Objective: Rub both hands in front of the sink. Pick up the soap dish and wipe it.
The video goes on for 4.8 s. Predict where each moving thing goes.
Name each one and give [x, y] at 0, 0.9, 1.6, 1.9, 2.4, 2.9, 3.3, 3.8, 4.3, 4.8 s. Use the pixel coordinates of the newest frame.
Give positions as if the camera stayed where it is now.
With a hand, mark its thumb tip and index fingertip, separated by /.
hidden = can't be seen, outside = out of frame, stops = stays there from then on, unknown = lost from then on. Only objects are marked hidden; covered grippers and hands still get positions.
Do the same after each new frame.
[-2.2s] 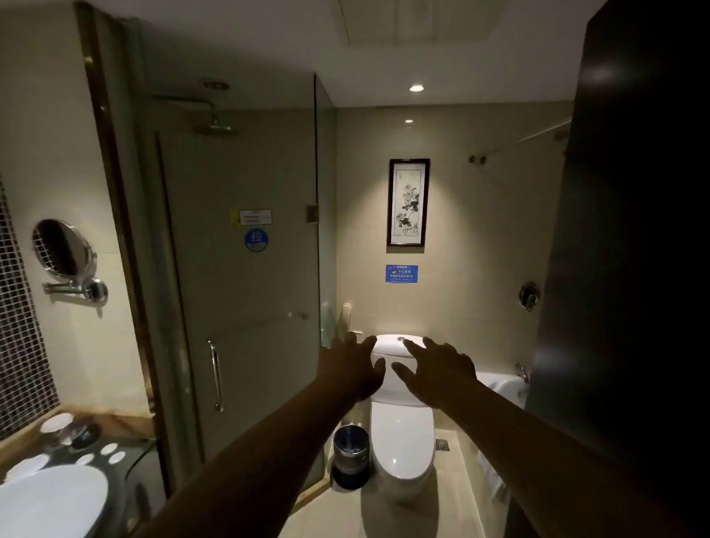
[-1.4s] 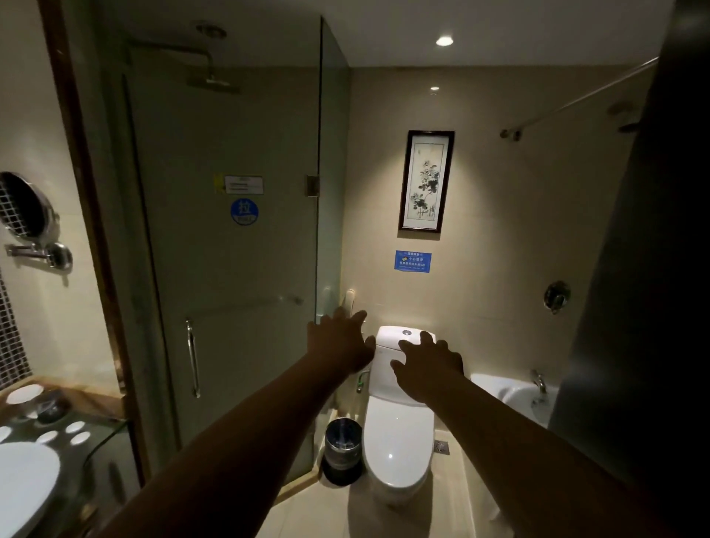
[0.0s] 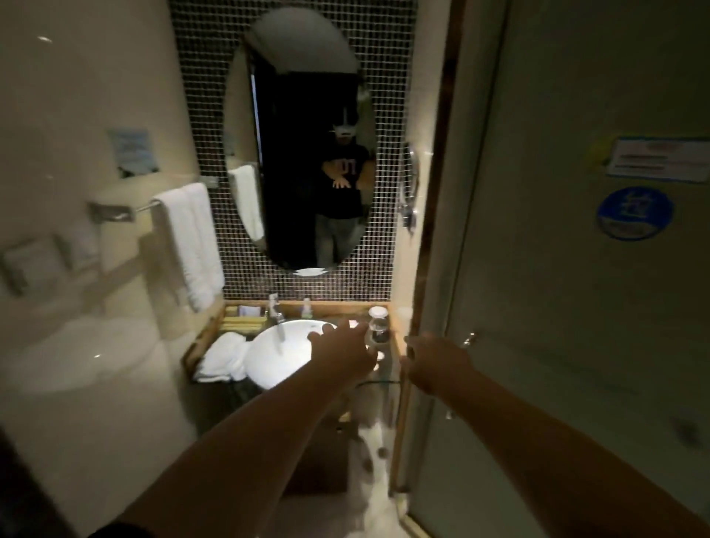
white shell-shaped soap dish: [351, 325] [351, 325] [351, 325] [351, 325] [351, 325] [351, 325] [351, 325] [351, 325] [348, 317] [310, 312]
left hand: [376, 342]/[367, 321] [304, 322]/[296, 308] [319, 294]/[311, 289] [314, 286]/[309, 280] [316, 292]/[314, 287] [324, 296]/[320, 294] [333, 305]/[330, 302] [332, 325]/[332, 321] [324, 325]/[325, 321] [293, 335]/[293, 328]
right hand: [403, 358]/[406, 342] [311, 335]/[320, 316] [331, 296]/[334, 287] [331, 289]/[335, 282] [327, 282]/[332, 277] [337, 292]/[340, 288] [349, 315]/[347, 307] [354, 333]/[350, 316] [345, 326]/[351, 313] [319, 318]/[308, 307]

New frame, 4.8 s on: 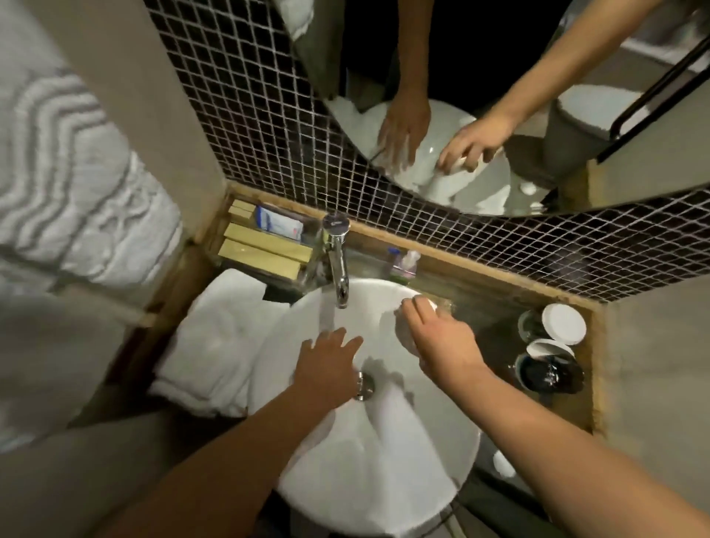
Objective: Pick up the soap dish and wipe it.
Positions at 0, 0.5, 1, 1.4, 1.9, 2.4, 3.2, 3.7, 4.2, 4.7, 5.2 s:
white shell-shaped soap dish: [413, 325] [353, 349] [309, 357] [286, 367] [295, 349] [310, 329] [336, 336] [336, 352] [343, 367] [335, 390] [343, 389]
small white hand towel: [216, 346] [216, 346] [216, 346] [215, 337] [239, 325] [262, 342] [289, 362] [296, 345] [302, 377] [303, 380] [317, 381]
left hand: [358, 365]/[360, 332] [300, 368]/[305, 337] [267, 329]/[261, 298] [254, 342]/[258, 312] [233, 343]/[239, 283] [282, 423]/[297, 359] [313, 407]/[334, 353] [315, 400]/[333, 348] [340, 463]/[318, 431] [313, 420]/[332, 364] [320, 437]/[347, 414]
right hand: [431, 354]/[411, 307] [338, 391]/[360, 327] [289, 393]/[316, 335] [264, 361]/[290, 342] [299, 345]/[301, 347] [316, 329]/[312, 325] [348, 338]/[343, 338] [335, 346]/[336, 348] [360, 370]/[343, 373] [347, 385]/[339, 388] [355, 403]/[338, 399]

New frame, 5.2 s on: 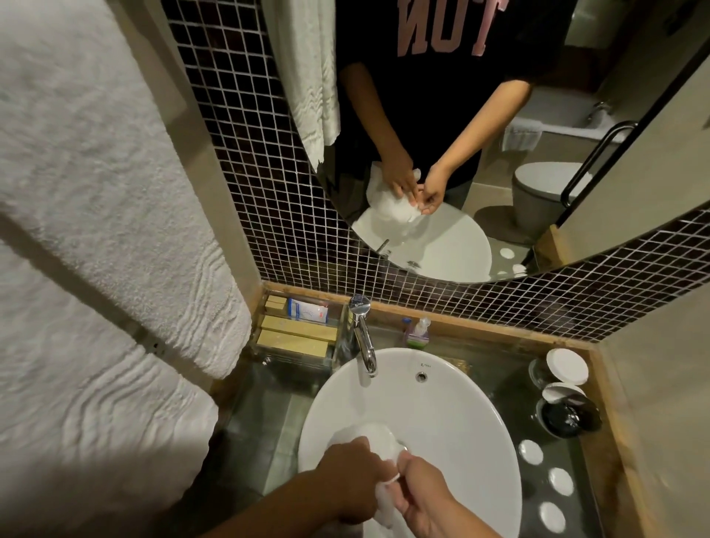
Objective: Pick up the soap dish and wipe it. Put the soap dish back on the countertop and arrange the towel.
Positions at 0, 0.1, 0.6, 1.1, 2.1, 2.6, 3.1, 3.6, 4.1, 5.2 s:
white shell-shaped soap dish: [385, 453] [386, 450] [389, 422] [382, 434] [423, 424] [479, 369] [493, 374] [486, 374] [480, 375] [492, 376]
small white hand towel: [362, 446] [362, 440] [281, 396] [268, 411] [277, 392] stops
left hand: [375, 498]/[394, 473] [376, 491]/[392, 476] [307, 412]/[305, 383] [295, 399]/[297, 375] [402, 397]/[398, 371] [485, 348]/[485, 350] [499, 361]/[496, 348] [491, 378]/[485, 348] [482, 371]/[483, 352] [544, 472]/[547, 453]
right hand: [398, 464]/[382, 463] [399, 467]/[386, 465] [413, 417]/[409, 416] [398, 417]/[392, 412] [437, 404]/[429, 401] [478, 383]/[494, 336] [488, 381]/[499, 346] [491, 384]/[495, 349] [485, 383]/[488, 352] [551, 493]/[566, 459]

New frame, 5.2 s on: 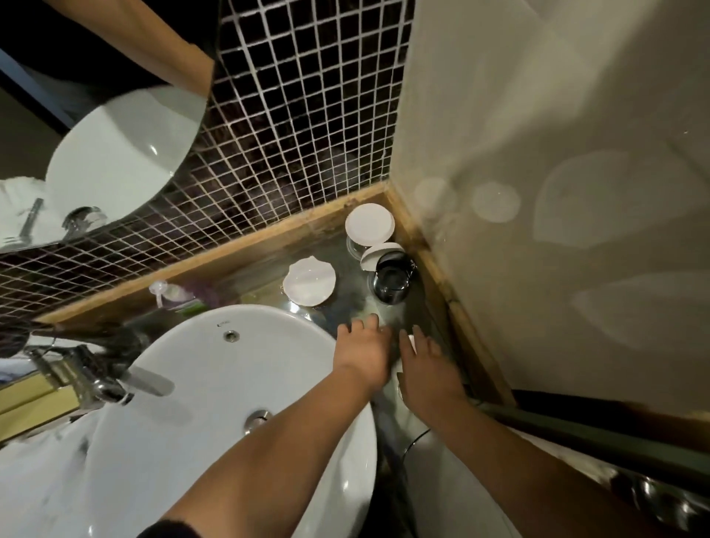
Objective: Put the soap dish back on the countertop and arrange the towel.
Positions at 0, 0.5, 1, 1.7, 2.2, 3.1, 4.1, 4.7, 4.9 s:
small round white soap: hidden hidden [358, 342] [302, 276] [299, 288] [306, 285] hidden hidden hidden
small round white soap: [408, 388] [408, 388] [408, 388] [408, 388] [408, 388] [411, 393] [301, 281] stops
left hand: [386, 356]/[386, 331] [366, 340]/[366, 322] [321, 291]/[320, 278] [287, 297]/[283, 276] [292, 303]/[296, 285] [388, 380]/[389, 345] [313, 314]/[304, 296] [303, 317]/[304, 292] [299, 315]/[303, 291]
right hand: [401, 370]/[405, 325] [396, 367]/[394, 326] [349, 348]/[355, 325] [303, 282]/[310, 263] [315, 306]/[309, 288] [406, 409]/[416, 373] [314, 298]/[301, 254] [314, 297]/[313, 270] [311, 295]/[313, 268]

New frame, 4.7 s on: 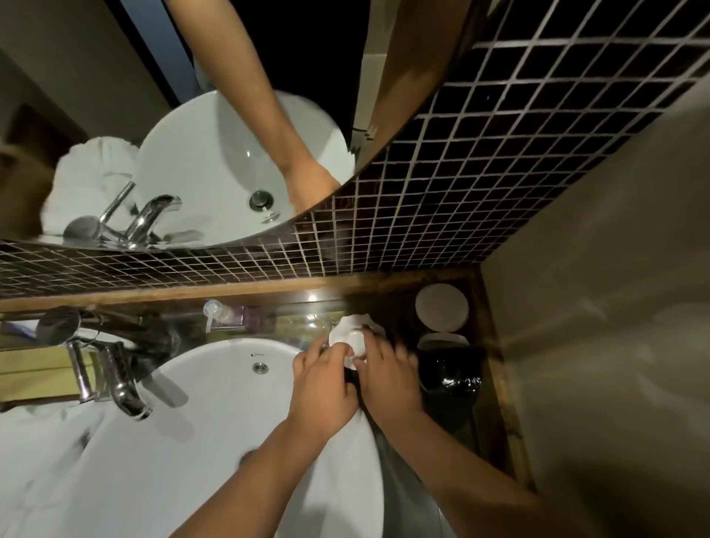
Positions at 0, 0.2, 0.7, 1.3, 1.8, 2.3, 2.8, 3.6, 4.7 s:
small white hand towel: [39, 466] [39, 466] [39, 466] [39, 466] [39, 466] [39, 466] [39, 466] [8, 483] [1, 496]
left hand: [343, 384]/[353, 356] [340, 381]/[352, 355] [339, 371]/[347, 328] [337, 364]/[348, 329] [338, 353]/[344, 317] [338, 356]/[333, 322] [243, 431]/[243, 377] outside/[20, 511] outside/[19, 519]
right hand: [359, 360]/[366, 329] [356, 357]/[366, 327] [354, 369]/[362, 336] [350, 371]/[356, 338] [348, 370]/[359, 321] [344, 364]/[351, 317] [278, 421]/[295, 355] [31, 507]/[1, 466] [35, 499]/[26, 453]

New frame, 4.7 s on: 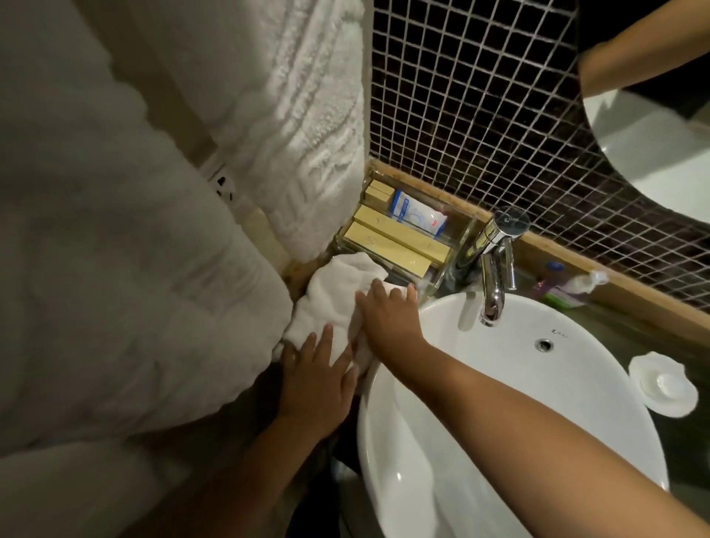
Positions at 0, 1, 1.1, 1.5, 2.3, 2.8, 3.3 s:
small white hand towel: [336, 311] [341, 312] [341, 311] [345, 321] [348, 305] [345, 307] [346, 321]
left hand: [356, 368]/[350, 335] [335, 358]/[336, 339] [334, 372]/[336, 351] [335, 412]/[333, 384] [346, 360]/[327, 316] [357, 372]/[344, 326] [337, 352]/[358, 333]
right hand: [357, 328]/[361, 293] [359, 316]/[358, 313] [349, 325]/[353, 308] [335, 313]/[342, 275] [331, 304]/[341, 268] [357, 340]/[360, 299] [411, 372]/[410, 334]

